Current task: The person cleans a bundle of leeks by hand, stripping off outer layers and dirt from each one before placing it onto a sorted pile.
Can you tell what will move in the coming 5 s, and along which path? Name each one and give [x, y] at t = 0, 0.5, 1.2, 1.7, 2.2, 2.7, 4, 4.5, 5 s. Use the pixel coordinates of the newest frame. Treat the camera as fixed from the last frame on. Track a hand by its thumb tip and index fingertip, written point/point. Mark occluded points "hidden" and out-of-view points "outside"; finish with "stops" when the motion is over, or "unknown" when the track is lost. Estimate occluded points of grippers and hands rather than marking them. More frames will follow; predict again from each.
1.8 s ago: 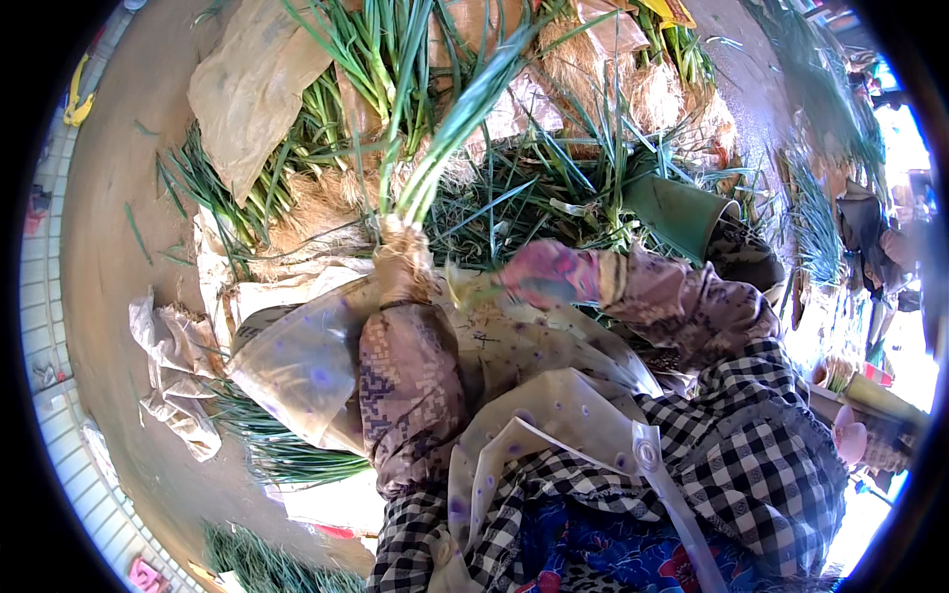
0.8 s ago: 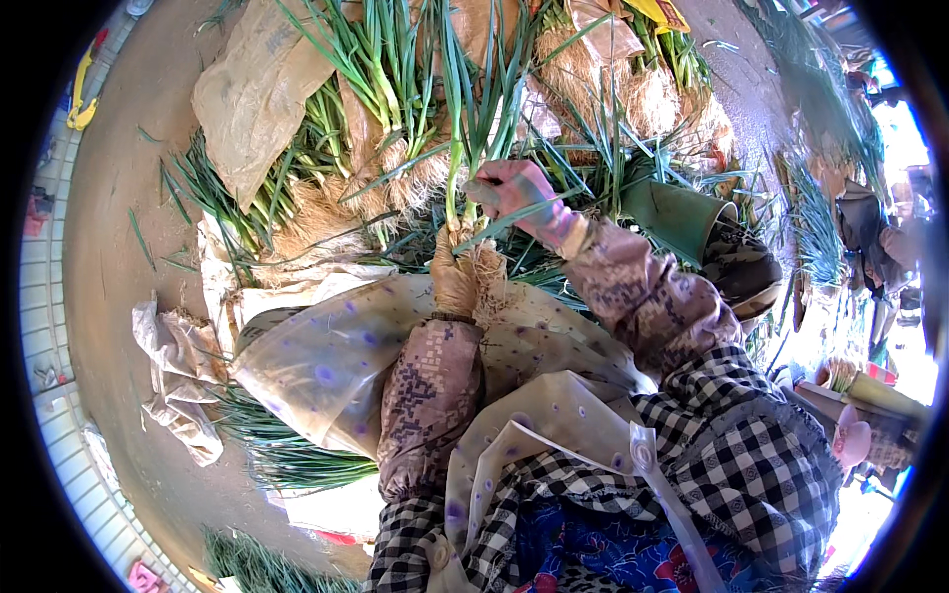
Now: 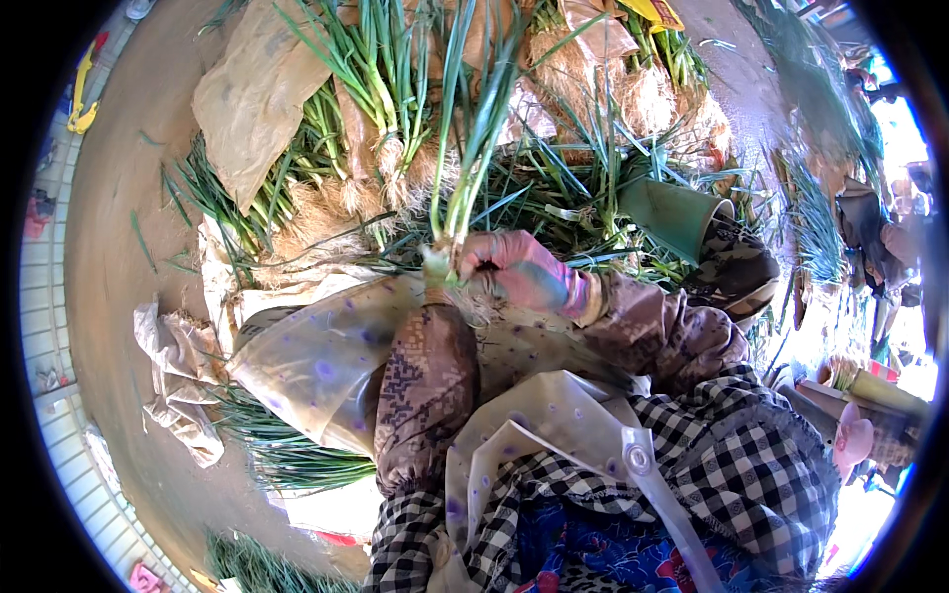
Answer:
bunch of leeks: [463, 178] [453, 164] [584, 90] [487, 102] [401, 173] [386, 177] [406, 173] [402, 185] [420, 183]
left hand: [449, 239]/[457, 230] [445, 230]/[442, 216] [431, 231]/[446, 225] [409, 224]/[380, 199] [469, 236]/[463, 220] [453, 243]/[446, 228] [495, 248]/[480, 232] [474, 238]/[467, 228] [466, 238]/[488, 232]
right hand: [468, 282]/[467, 274] [614, 277]/[612, 274] [577, 107]/[562, 101] [491, 117]/[451, 96] [469, 164]/[463, 172] [530, 263]/[529, 263] [445, 189]/[449, 181] [547, 140]/[549, 140] [480, 201]/[473, 198]

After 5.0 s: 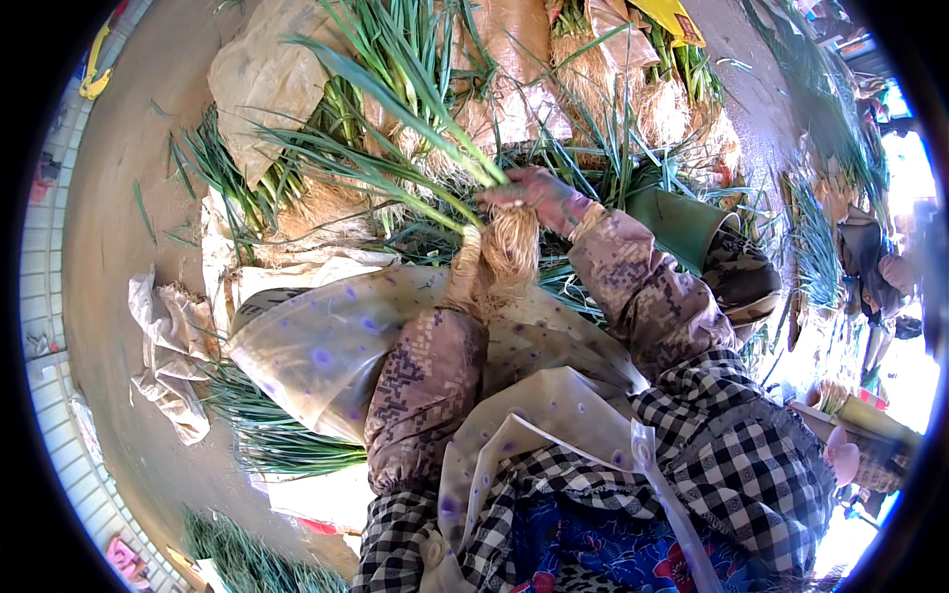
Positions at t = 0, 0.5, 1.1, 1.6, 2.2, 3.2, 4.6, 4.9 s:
bunch of leeks: [437, 170] [444, 186] [445, 173] [414, 209] [301, 217] [370, 213] [329, 214] [347, 209]
left hand: [479, 230]/[501, 225] [500, 244]/[503, 245] [550, 275]/[551, 271] [458, 215]/[475, 206] [346, 211]/[356, 207] [453, 224]/[450, 216] [388, 213]/[393, 197] [405, 212]/[409, 196]
right hand: [497, 193]/[489, 190] [484, 206]/[483, 208] [499, 202]/[493, 203] [480, 245]/[487, 245] [451, 193]/[448, 199] [473, 157]/[478, 153] [543, 245]/[543, 244] [516, 216]/[516, 206]

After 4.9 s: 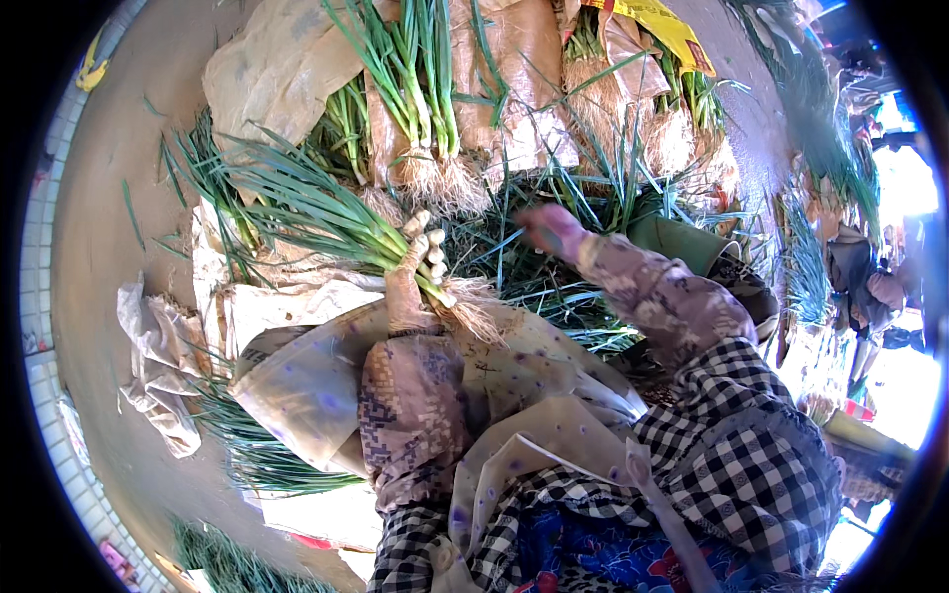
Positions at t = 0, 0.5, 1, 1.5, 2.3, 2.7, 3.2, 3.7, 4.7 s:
bunch of leeks: [363, 230] [353, 235] [374, 227] [367, 231] [408, 215] [404, 227] [383, 237] [401, 239] [399, 249]
few leafy leeks: [443, 104] [454, 122] [457, 150] [460, 160] [494, 163] [492, 169] [472, 179] [474, 178] [466, 181]
left hand: [424, 237]/[426, 219] [435, 235]/[425, 219] [439, 252]/[452, 243] [429, 252]/[442, 249] [486, 260]/[474, 249] [481, 254]/[476, 246] [462, 257]/[461, 251] [466, 259]/[485, 249] [478, 257]/[484, 250]
right hand: [524, 241]/[524, 231] [469, 220]/[461, 207] [495, 158]/[491, 163] [480, 276]/[480, 268] [485, 246]/[492, 237] [544, 295]/[544, 284] [516, 325]/[513, 320] [473, 218]/[464, 214] [482, 228]/[476, 220]

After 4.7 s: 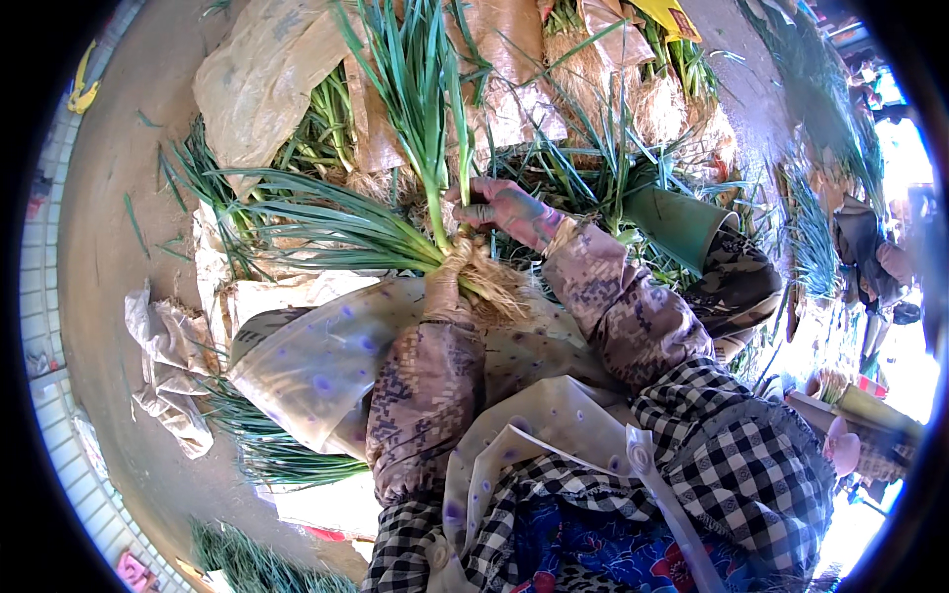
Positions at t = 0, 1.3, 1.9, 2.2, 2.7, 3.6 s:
bunch of leeks: [383, 237] [375, 230] [376, 233] [391, 221] [388, 214] [314, 247]
pair of leeks: hidden hidden hidden hidden [429, 86] [431, 132]
left hand: [462, 239]/[469, 232] [457, 234]/[458, 222] [462, 247]/[463, 241] [474, 238]/[476, 231] [472, 233]/[468, 224] [346, 240]/[356, 217]
right hand: [462, 209]/[456, 201] [582, 249]/[584, 239] [509, 304]/[507, 300] [492, 211]/[480, 213] [489, 234]/[491, 228] [437, 217]/[448, 217]

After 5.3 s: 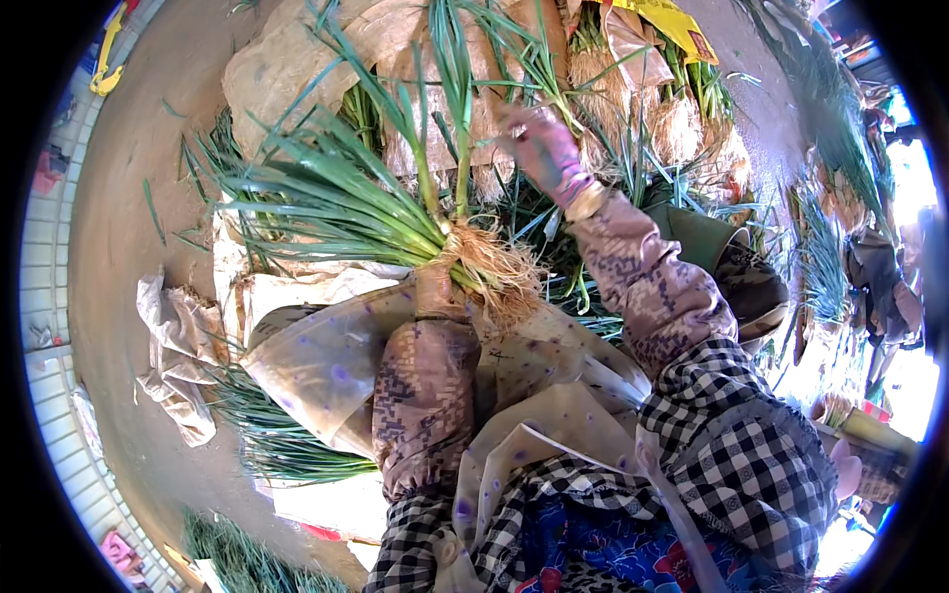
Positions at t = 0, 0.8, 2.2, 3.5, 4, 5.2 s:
bunch of leeks: [378, 219] [397, 213] [388, 218] [400, 214] [400, 209] [421, 200]
pair of leeks: [445, 156] [454, 153] [458, 161] [485, 143] [470, 138] hidden
left hand: [452, 240]/[452, 233] [457, 236]/[466, 230] [458, 256]/[458, 250] [472, 238]/[469, 227] [480, 244]/[467, 218] [496, 239]/[487, 236]
right hand: [502, 143]/[505, 121] [581, 254]/[576, 247] [492, 286]/[487, 286] [508, 213]/[511, 213] [520, 188]/[513, 195] [432, 179]/[434, 175]

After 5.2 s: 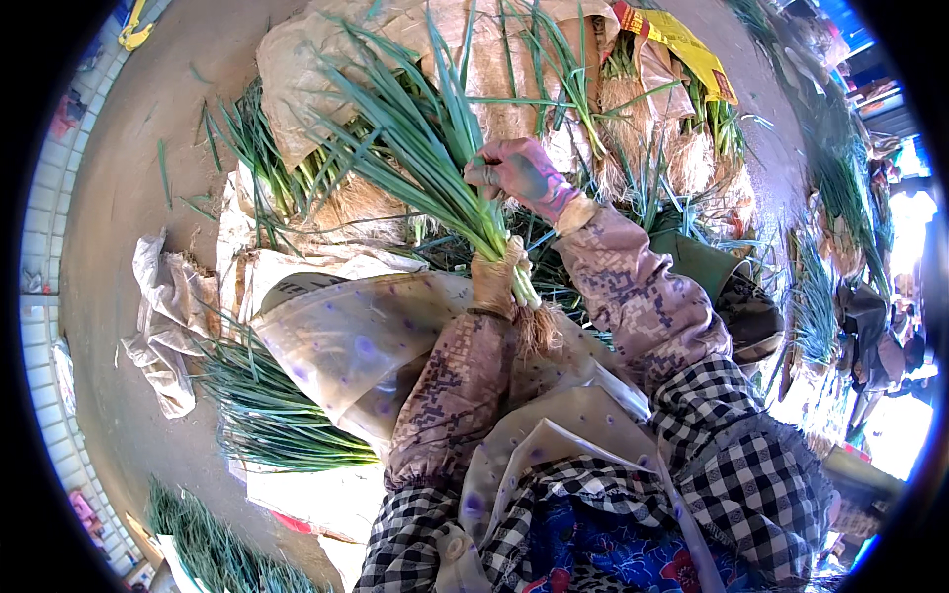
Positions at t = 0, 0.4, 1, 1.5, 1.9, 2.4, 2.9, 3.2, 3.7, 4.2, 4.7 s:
bunch of leeks: [452, 193] [465, 192] [466, 187] [470, 196] [402, 163] [422, 197] [432, 201] [443, 201] [434, 202] [439, 202] [434, 211]
thin leeks: [581, 107] [581, 107] [581, 107] [581, 107] [581, 107] [564, 121] [520, 180] [524, 161] [531, 183] [531, 175] [527, 185]
left hand: [521, 241]/[511, 238] [527, 245]/[515, 236] [523, 253]/[514, 249] [513, 234]/[521, 219] [457, 198]/[463, 195] [483, 224]/[481, 213] [501, 238]/[502, 239] [506, 234]/[507, 234] [498, 227]/[505, 228] [507, 237]/[505, 232] [498, 245]/[500, 249]
right hand: [472, 171]/[474, 169] [590, 195]/[585, 179] [493, 201]/[497, 196] [653, 178]/[648, 178] [618, 205]/[619, 189] [564, 178]/[563, 177] [545, 206]/[544, 188] [532, 176]/[520, 179] [559, 277]/[557, 271] [590, 233]/[580, 188] [517, 257]/[521, 255]

